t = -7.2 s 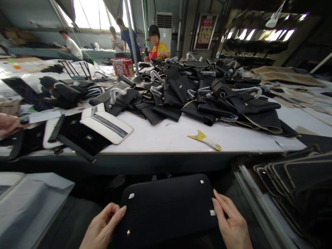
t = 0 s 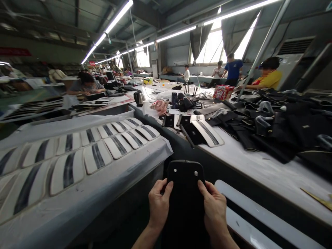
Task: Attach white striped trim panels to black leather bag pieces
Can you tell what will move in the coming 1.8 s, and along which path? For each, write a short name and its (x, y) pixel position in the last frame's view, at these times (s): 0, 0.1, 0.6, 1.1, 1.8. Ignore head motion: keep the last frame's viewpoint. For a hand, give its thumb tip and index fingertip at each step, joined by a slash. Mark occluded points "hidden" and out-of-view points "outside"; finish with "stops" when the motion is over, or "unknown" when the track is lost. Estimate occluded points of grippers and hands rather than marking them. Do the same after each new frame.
black rounded panel with metal studs: (185, 204) (185, 204) (153, 202) (157, 189) (163, 188)
left hand: (172, 183)/(173, 184) (171, 182)/(173, 186) (164, 197)/(172, 186) (135, 193)/(130, 186) (149, 181)/(148, 179)
right hand: (198, 181)/(197, 181) (199, 181)/(198, 180) (167, 193)/(164, 196) (196, 190)/(186, 188) (175, 174)/(178, 177)

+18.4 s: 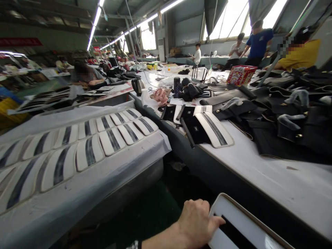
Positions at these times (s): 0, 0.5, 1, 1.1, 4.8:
white striped trim panel with black flap: (209, 129) (209, 129) (214, 126) (220, 122) outside
white slotted plastic template: (244, 230) (236, 215) (236, 215) (236, 215) hidden
left hand: (223, 219)/(210, 218) (196, 169)/(195, 170) (220, 123)/(219, 125) (222, 123)/(219, 123) (215, 202)/(225, 215)

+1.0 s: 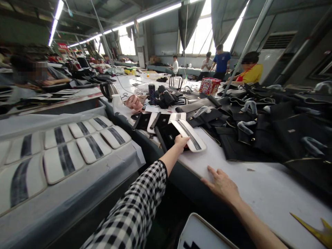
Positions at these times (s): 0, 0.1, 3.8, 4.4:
white striped trim panel with black flap: (184, 135) (188, 132) outside outside
left hand: (189, 132)/(189, 133) (190, 133)/(189, 132) (184, 227)/(196, 239) (185, 237)/(189, 225)
right hand: (204, 177)/(208, 168) (207, 172)/(209, 169) outside/(187, 240) outside/(187, 240)

